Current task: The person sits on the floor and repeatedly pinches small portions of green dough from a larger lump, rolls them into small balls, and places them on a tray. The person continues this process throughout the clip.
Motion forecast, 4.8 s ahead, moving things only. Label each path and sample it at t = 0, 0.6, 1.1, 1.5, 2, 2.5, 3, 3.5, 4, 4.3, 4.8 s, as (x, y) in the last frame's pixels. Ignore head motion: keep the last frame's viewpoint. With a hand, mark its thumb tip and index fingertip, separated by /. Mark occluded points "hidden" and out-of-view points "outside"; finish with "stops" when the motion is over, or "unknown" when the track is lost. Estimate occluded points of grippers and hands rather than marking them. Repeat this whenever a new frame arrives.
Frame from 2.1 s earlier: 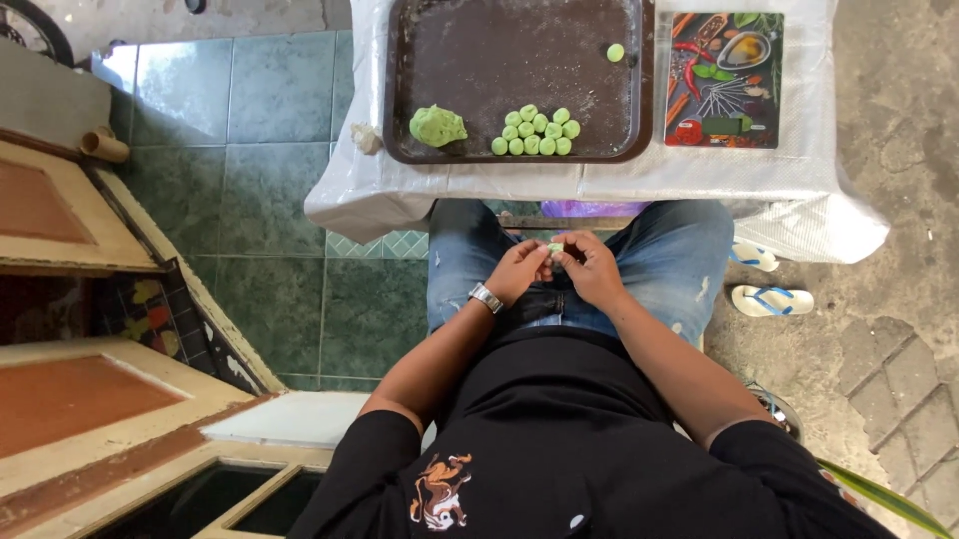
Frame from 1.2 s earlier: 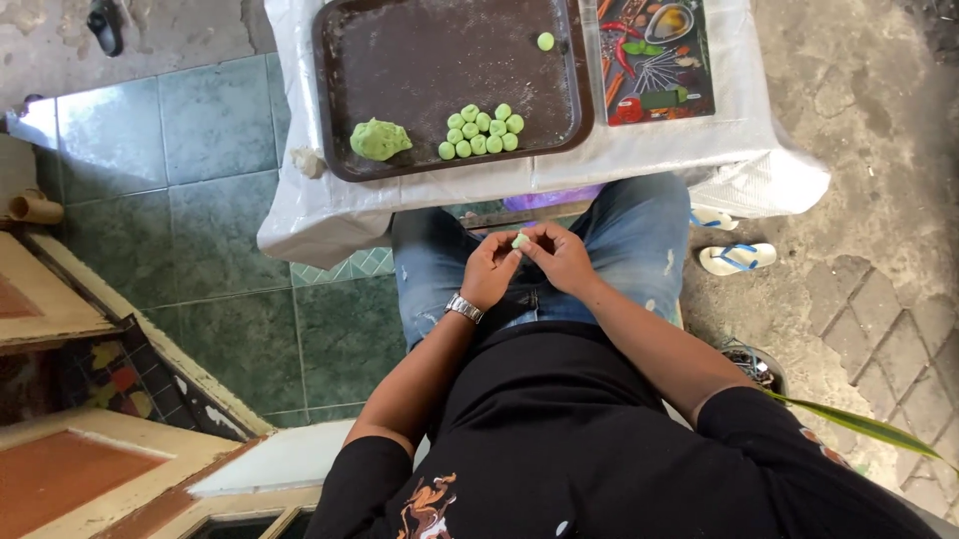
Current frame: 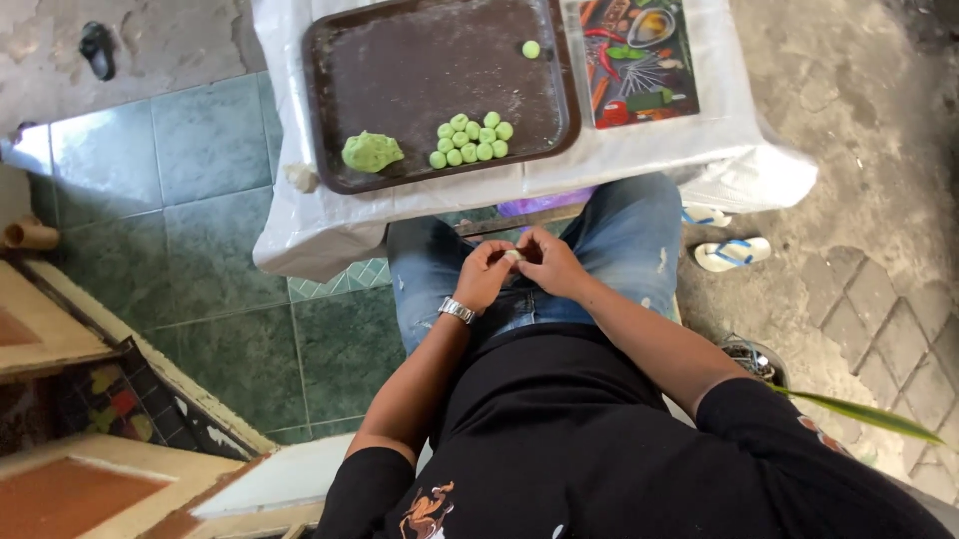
right hand: (516, 264)/(518, 249) (513, 262)/(514, 251) (507, 269)/(514, 251) (509, 261)/(509, 248) (507, 266)/(513, 252) (508, 251)/(509, 245) (511, 254)/(509, 250) (509, 263)/(514, 247) (506, 258)/(513, 244) (510, 257)/(509, 244) (515, 168)/(515, 150)

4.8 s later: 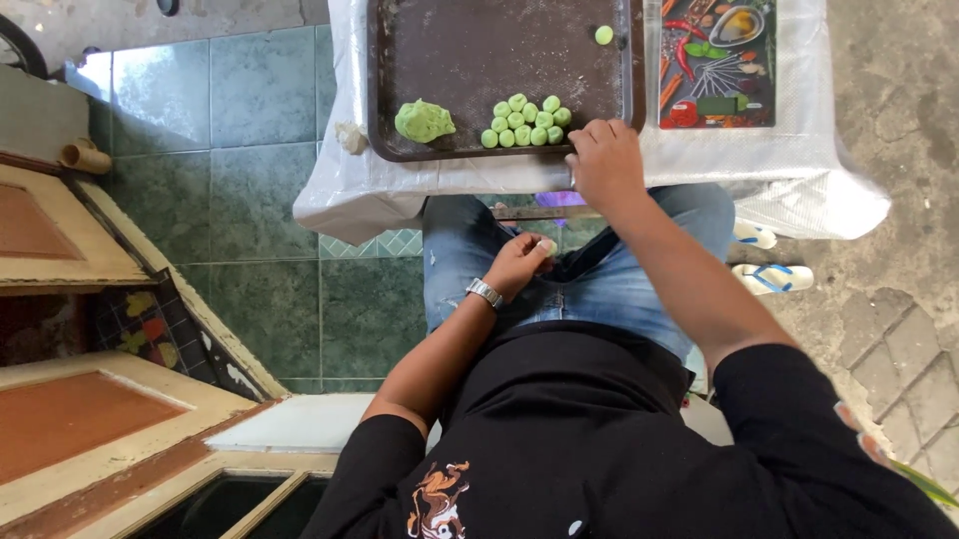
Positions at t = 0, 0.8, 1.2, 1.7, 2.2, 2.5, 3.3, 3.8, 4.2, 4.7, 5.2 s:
brown plastic tray: (505, 63) (521, 99) stops
right hand: (569, 157)/(572, 137) (591, 184)/(593, 186) (587, 191)/(583, 176) (553, 252)/(557, 239) (551, 248)/(550, 245) (553, 250)/(561, 236) (550, 241)/(556, 234) (545, 246)/(549, 242) (549, 251)/(553, 233) (552, 248)/(554, 237) (556, 240)/(556, 237)

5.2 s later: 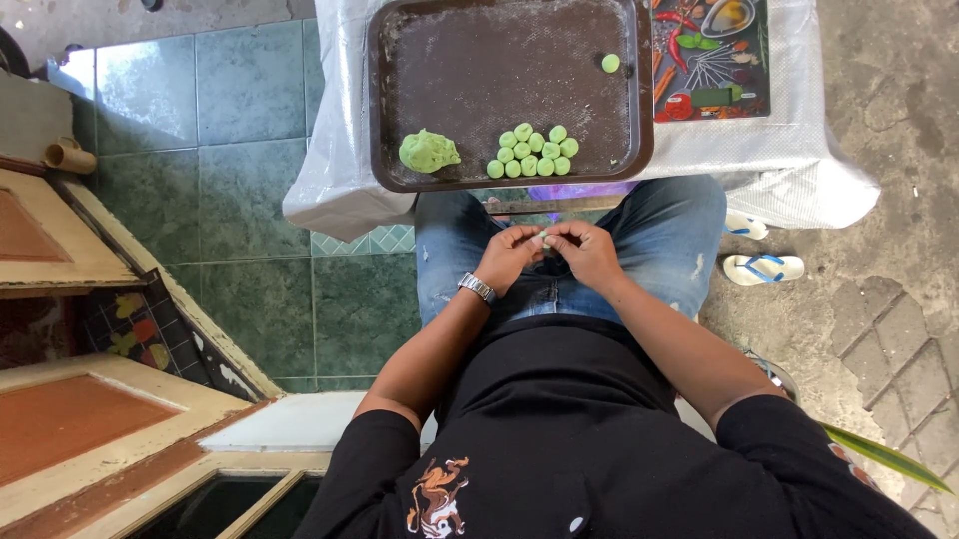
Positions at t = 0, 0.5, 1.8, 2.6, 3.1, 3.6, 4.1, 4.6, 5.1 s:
small green dough piece: (544, 238) (542, 240) (541, 235) (536, 239) (533, 242) (534, 239) (524, 231) (537, 235) (539, 234)
large green dough lump: (429, 151) (429, 151) (429, 151) (421, 153) (458, 96) (520, 149) stops
right hand: (548, 234)/(548, 231) (542, 241)/(542, 228) (545, 238)/(549, 234) (412, 184)/(404, 134) (467, 112)/(452, 67) (526, 168)/(510, 139) (533, 184)/(549, 143) (540, 242)/(540, 231) (544, 237)/(544, 223)

